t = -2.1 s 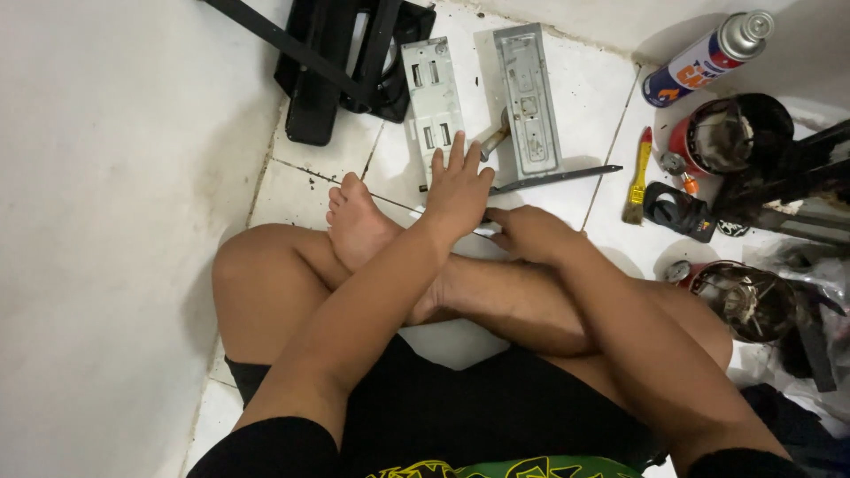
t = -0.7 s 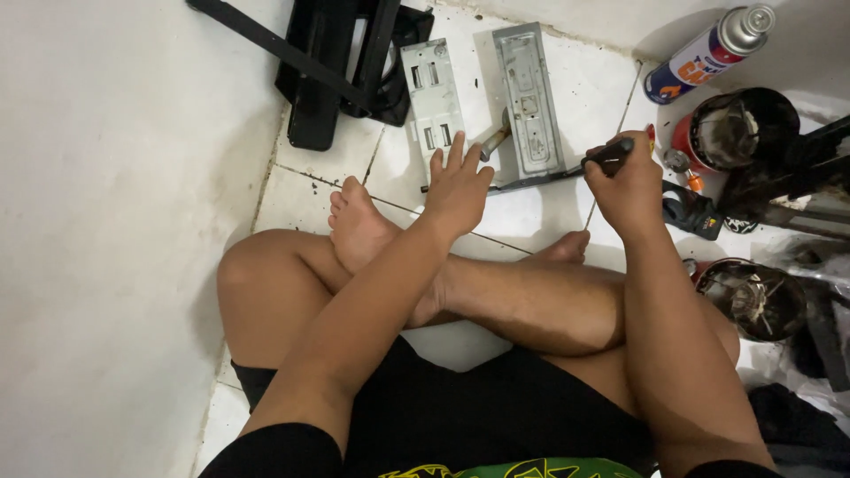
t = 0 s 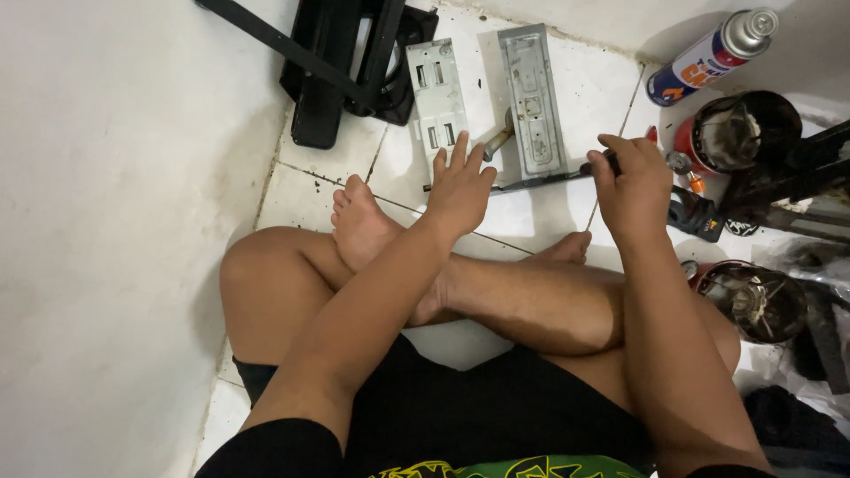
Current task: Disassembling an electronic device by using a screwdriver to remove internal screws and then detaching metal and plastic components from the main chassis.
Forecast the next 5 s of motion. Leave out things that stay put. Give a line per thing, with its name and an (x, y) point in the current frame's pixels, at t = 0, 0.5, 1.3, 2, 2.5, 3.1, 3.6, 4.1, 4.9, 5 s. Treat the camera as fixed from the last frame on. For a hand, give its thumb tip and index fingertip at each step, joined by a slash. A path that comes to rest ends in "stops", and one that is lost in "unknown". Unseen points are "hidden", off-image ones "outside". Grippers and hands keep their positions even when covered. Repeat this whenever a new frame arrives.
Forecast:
right hand: (591, 153)/(602, 141) (592, 167)/(602, 134) (600, 166)/(605, 148) (595, 162)/(611, 119) (594, 163)/(602, 130) (588, 161)/(599, 132) (599, 163)/(600, 136) (596, 167)/(606, 132) stops

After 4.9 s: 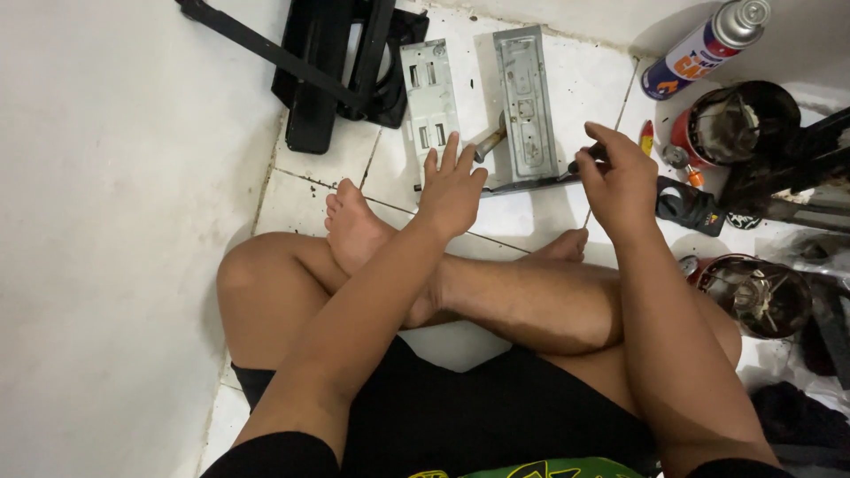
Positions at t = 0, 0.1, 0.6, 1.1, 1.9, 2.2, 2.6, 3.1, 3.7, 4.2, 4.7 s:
black-handled screwdriver: (587, 158) (590, 160) (554, 165) (544, 166) (544, 168) (542, 170) (532, 178) (529, 171) (530, 172) (534, 170) (549, 166)
left hand: (466, 195)/(478, 177) (464, 195)/(478, 178) (464, 195)/(478, 177) (462, 195)/(477, 176) (462, 194)/(476, 177) (461, 194)/(475, 177) (461, 193)/(475, 176) (461, 194)/(474, 177) (461, 195)/(474, 174) (425, 149)/(387, 140) (443, 165)/(418, 150)
right hand: (586, 158)/(591, 124) (593, 159)/(596, 123) (557, 165)/(560, 141) (545, 168)/(544, 149) (547, 169)/(545, 149) (544, 170)/(543, 151) (538, 177)/(521, 148) (533, 170)/(523, 145) (522, 175)/(516, 150) (522, 175)/(522, 146) (552, 169)/(543, 137)

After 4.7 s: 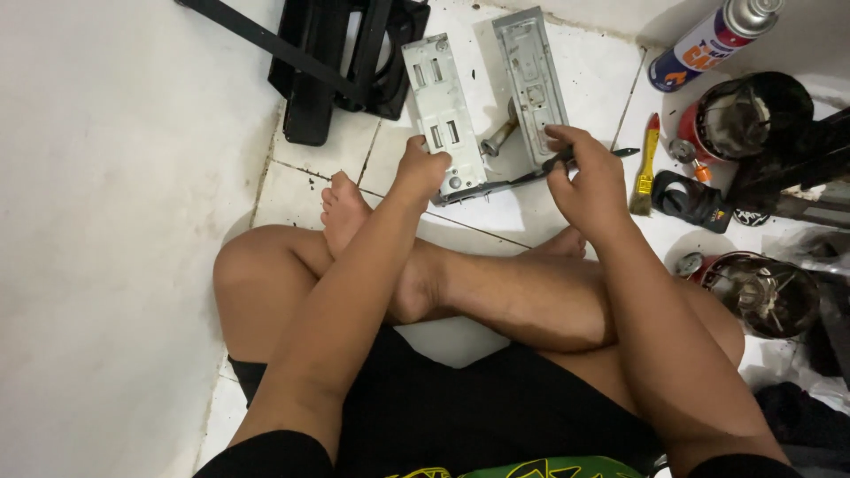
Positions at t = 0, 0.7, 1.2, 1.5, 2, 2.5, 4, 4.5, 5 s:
black-handled screwdriver: (554, 161) (657, 129) (602, 159) (598, 161) (594, 162) (597, 162) (602, 166) stops
left hand: (446, 157)/(421, 141) (490, 162)/(495, 127) (539, 144)/(523, 126) (538, 146)/(527, 130) (536, 170)/(539, 166) (532, 173)/(538, 165) (301, 148)/(299, 145) (298, 169)/(297, 168) (406, 110)/(410, 98)
right hand: (558, 164)/(548, 130) (659, 146)/(652, 113) (605, 170)/(598, 157) (601, 173)/(597, 163) (600, 175)/(593, 165) (603, 174)/(593, 165) (603, 184)/(601, 170) (601, 185)/(598, 174) (598, 181)/(592, 173)

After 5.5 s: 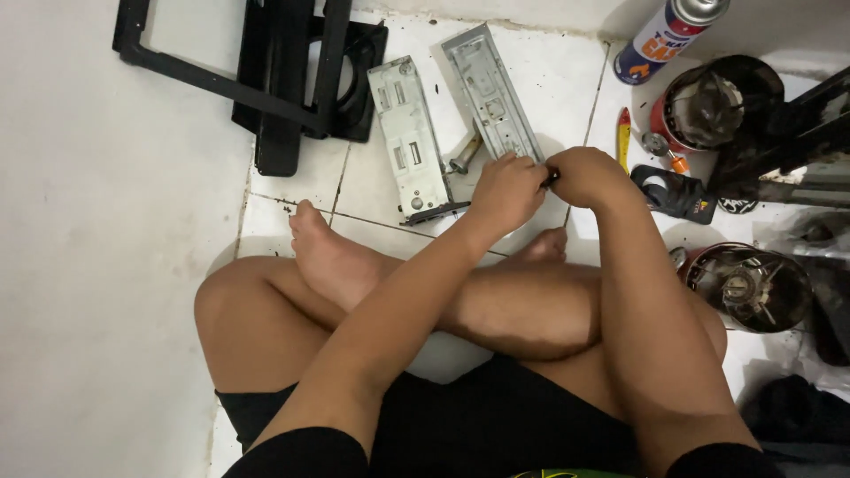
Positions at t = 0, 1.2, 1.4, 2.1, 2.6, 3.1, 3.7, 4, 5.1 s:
left hand: (542, 188)/(543, 179) (542, 186)/(539, 179) (543, 183)/(539, 176) (546, 179)/(551, 163) (550, 184)/(552, 164) (549, 180)/(549, 157) (263, 191)/(240, 171) (273, 215)/(259, 196) (409, 204)/(402, 164)
right hand: (560, 184)/(550, 176) (573, 178)/(556, 170) (574, 178)/(558, 171) (571, 174)/(560, 169) (572, 173)/(560, 166) (570, 174)/(559, 172) (577, 178)/(566, 174) (579, 179)/(571, 174) (539, 170)/(549, 125)

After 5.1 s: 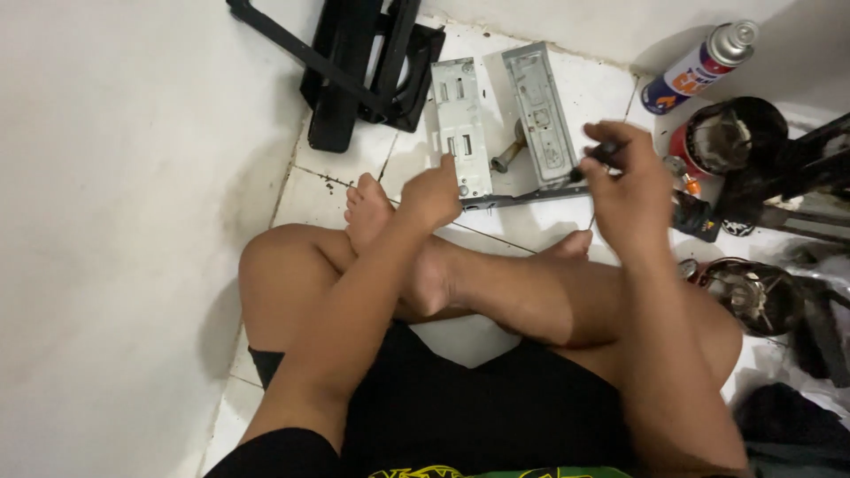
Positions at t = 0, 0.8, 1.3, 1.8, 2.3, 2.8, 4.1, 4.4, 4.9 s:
black-handled screwdriver: (594, 159) (532, 177) (518, 182) (517, 183) (507, 187) (502, 186) (508, 184) stops
left hand: (447, 197)/(443, 161) (451, 204)/(440, 173) (454, 204)/(441, 175) (448, 205)/(441, 174) (445, 207)/(441, 174) (447, 207)/(443, 175) (458, 200)/(443, 189) (459, 203)/(446, 195) (459, 207)/(447, 198)
right hand: (589, 166)/(604, 126) (525, 181)/(539, 160) (513, 185)/(521, 170) (514, 184)/(522, 171) (493, 186)/(509, 169) (493, 189)/(496, 162) (510, 183)/(520, 149) (513, 181)/(512, 153) (509, 184)/(505, 157)

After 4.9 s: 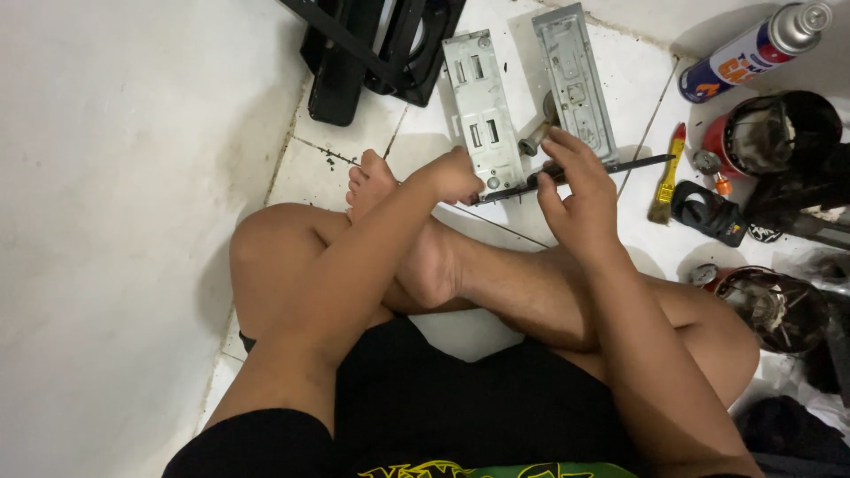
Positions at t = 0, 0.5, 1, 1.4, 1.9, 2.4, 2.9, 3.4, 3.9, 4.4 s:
black-handled screwdriver: (545, 177) (545, 178) (540, 181) (540, 182) (551, 174) (581, 164) (590, 163) (586, 162) (574, 164) (516, 187)
left hand: (477, 189)/(465, 177) (481, 199)/(459, 169) (475, 185)/(465, 187) (471, 176)/(463, 181) (479, 173)/(453, 146) (508, 189)/(508, 189) (459, 136)/(445, 131) (306, 150)/(304, 149) (315, 122)/(312, 114) (432, 148)/(432, 129)
right hand: (542, 174)/(543, 143) (545, 173)/(551, 136) (537, 179)/(536, 149) (539, 177)/(535, 145) (552, 176)/(557, 143) (593, 160)/(611, 130) (599, 157)/(622, 130) (591, 160)/(611, 131) (576, 161)/(605, 130) (506, 191)/(512, 168)

